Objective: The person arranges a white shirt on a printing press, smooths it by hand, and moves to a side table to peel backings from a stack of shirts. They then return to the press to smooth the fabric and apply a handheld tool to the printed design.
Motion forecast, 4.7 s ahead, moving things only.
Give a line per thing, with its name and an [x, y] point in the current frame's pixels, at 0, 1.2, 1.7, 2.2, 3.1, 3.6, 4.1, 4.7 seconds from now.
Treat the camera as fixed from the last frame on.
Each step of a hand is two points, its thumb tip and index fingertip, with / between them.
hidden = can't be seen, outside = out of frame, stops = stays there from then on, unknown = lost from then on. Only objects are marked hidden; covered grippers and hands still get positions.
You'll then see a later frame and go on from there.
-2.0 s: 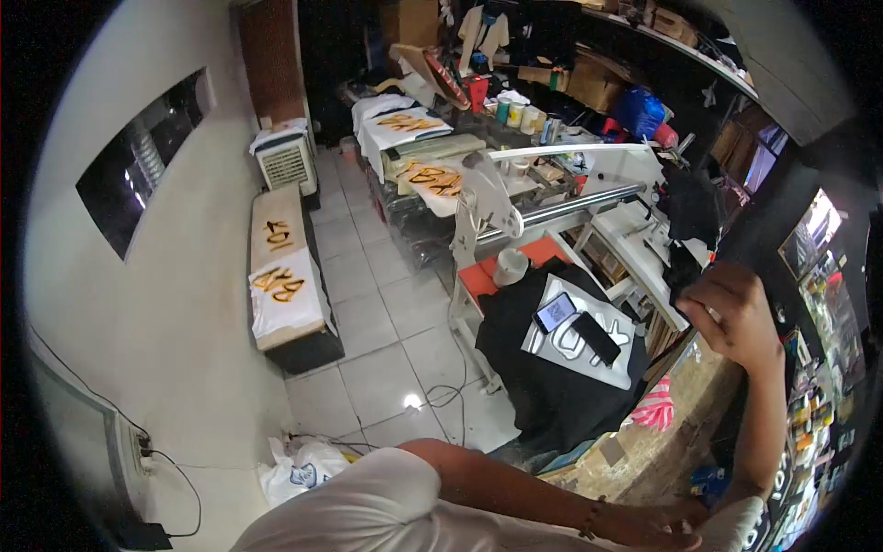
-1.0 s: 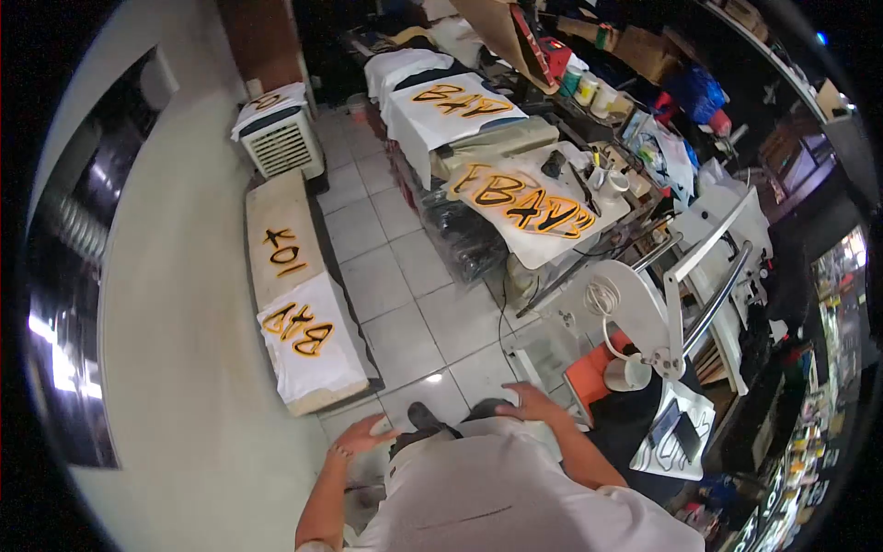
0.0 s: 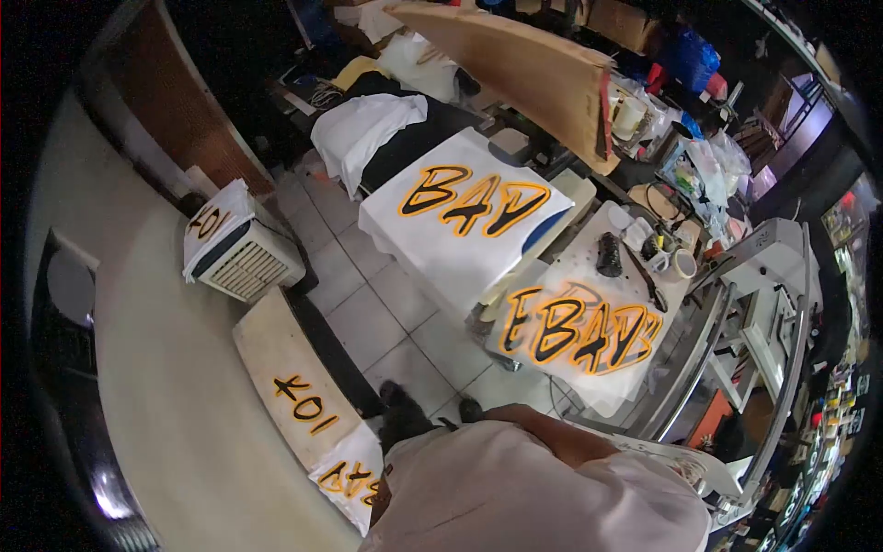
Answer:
left hand: [382, 473]/[386, 477] [408, 163]/[406, 157] [392, 176]/[400, 197] [373, 186]/[381, 190] [369, 189]/[373, 190] [368, 192]/[371, 192] [400, 170]/[403, 157] [444, 215]/[445, 215]
right hand: [482, 423]/[478, 420] [518, 245]/[541, 245] [471, 311]/[473, 314] [456, 315]/[473, 318] [453, 321]/[475, 320] [451, 320]/[473, 318] [459, 312]/[483, 314] [438, 321]/[441, 331]

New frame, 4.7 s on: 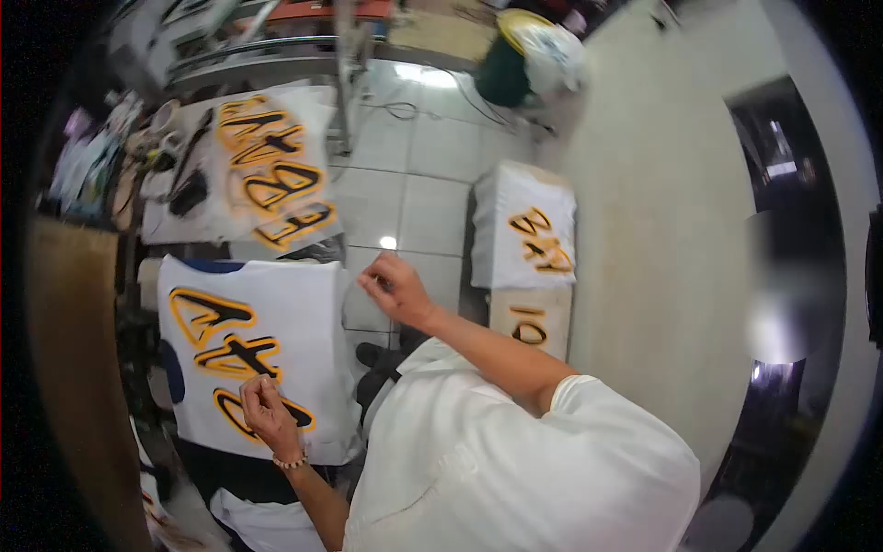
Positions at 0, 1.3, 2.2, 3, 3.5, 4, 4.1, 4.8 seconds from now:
white shirt panel with BAD print: [527, 232] [527, 232] [625, 197] [369, 308] outside outside outside hidden
left hand: [264, 378]/[264, 379] [446, 306]/[438, 310] [565, 193]/[558, 220] [354, 498]/[336, 477] outside outside outside unknown
right hand: [360, 283]/[367, 274] [480, 282]/[472, 286] [673, 204]/[662, 184] [797, 198]/[761, 50] unknown

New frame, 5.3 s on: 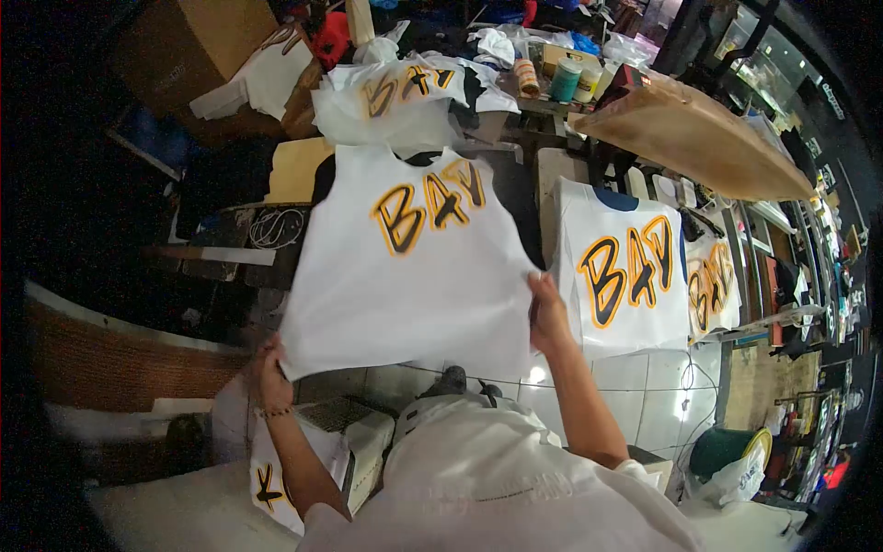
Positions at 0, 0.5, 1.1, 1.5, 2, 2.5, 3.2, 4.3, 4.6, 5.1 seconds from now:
white shirt panel with BAD print: [411, 262] [416, 277] [416, 230] [423, 231] [427, 229] [433, 226] [435, 223] [455, 243] stops
left hand: [276, 343]/[275, 334] [324, 382]/[324, 377] [364, 180]/[358, 172] [377, 167]/[370, 166] [386, 153]/[379, 153] [460, 166]/[460, 161] [470, 155]/[469, 150] [505, 168]/[501, 166] [507, 179]/[500, 172] [513, 383]/[502, 373]
right hand: [532, 271]/[528, 272] [520, 339]/[521, 339] [490, 177]/[494, 170] [491, 175]/[499, 174] [503, 171]/[512, 170] [501, 222]/[514, 215] [505, 254]/[518, 262] [498, 397]/[509, 393] [548, 456]/[547, 458] [565, 501]/[560, 502]

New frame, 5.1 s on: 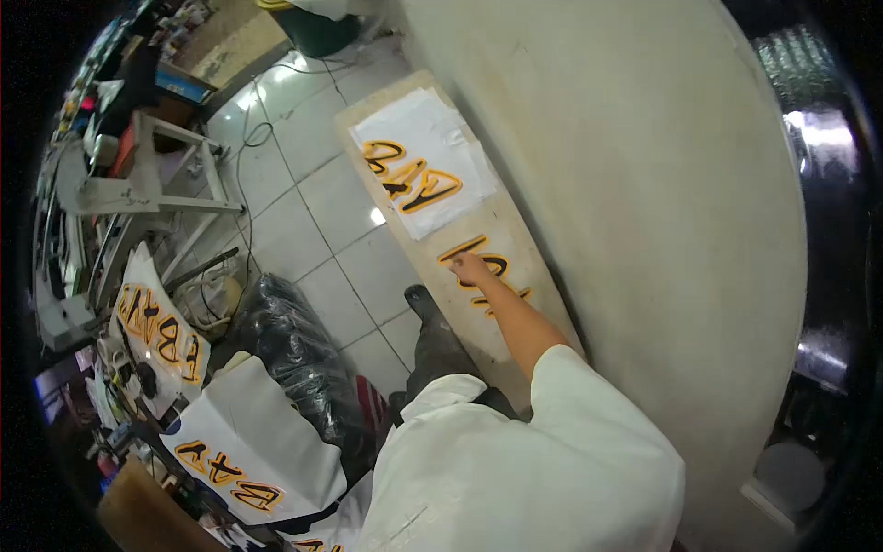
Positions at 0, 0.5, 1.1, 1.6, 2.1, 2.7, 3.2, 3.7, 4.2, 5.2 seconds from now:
left hand: [368, 482]/[370, 485] [352, 422]/[357, 423] [452, 199]/[449, 200] [472, 179]/[464, 180] [421, 176]/[418, 179] [452, 177]/[446, 183] [413, 178]/[414, 191] [443, 174]/[442, 190] [425, 176]/[422, 188] [437, 200]/[430, 192]
right hand: [447, 263]/[453, 258] [468, 201]/[475, 197] [473, 186]/[480, 188] [468, 190]/[476, 190] [473, 187]/[480, 183] [452, 195]/[453, 186] [483, 186]/[489, 184] [484, 188]/[490, 188] [458, 197]/[461, 191] [488, 185]/[492, 183]

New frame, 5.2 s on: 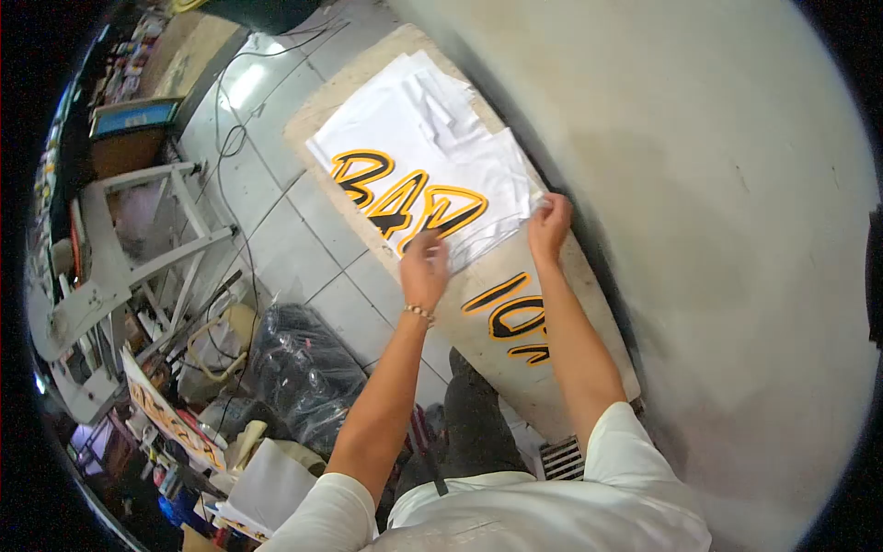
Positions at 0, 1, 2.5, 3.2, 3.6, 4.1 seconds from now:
stack of white BAD shirt panels: [424, 163] [412, 171] [421, 178] [376, 207] stops
left hand: [449, 245]/[437, 230] [411, 253]/[403, 257] [410, 258]/[397, 246] [399, 446]/[390, 433] [379, 499]/[377, 491] outside/[429, 550]
right hand: [529, 200]/[533, 196] [425, 280]/[429, 270] [509, 205]/[510, 199] [483, 342]/[489, 334] [383, 414]/[384, 397] [396, 530]/[393, 517]

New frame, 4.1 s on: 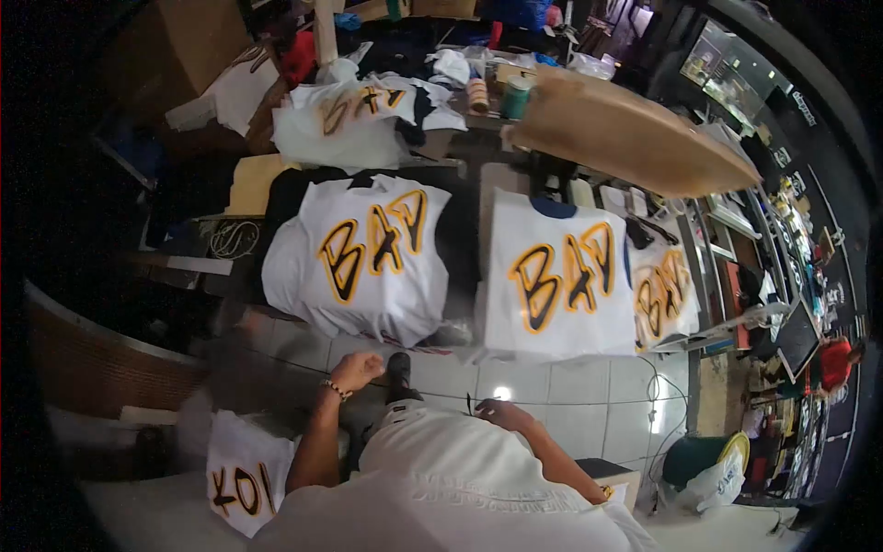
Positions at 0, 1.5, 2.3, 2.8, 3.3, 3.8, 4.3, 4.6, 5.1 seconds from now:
white shirt panel with BAD print: [559, 279] [559, 279] [559, 279] [559, 279] [559, 279] [549, 285] [548, 288] [550, 294] [549, 296]
left hand: [381, 367]/[377, 357] [324, 182]/[317, 180] [356, 193]/[348, 178] [378, 205]/[375, 190] [476, 293]/[470, 299] [458, 336]/[460, 338] [460, 338]/[457, 334] [459, 347]/[455, 346] [455, 349]/[450, 348]
right hand: [475, 414]/[476, 409] [434, 195]/[444, 194] [413, 202]/[426, 183] [425, 225]/[432, 215] [637, 342]/[650, 342] [625, 357]/[625, 356] [630, 363]/[629, 365] [630, 371]/[632, 373] [625, 368]/[625, 372]

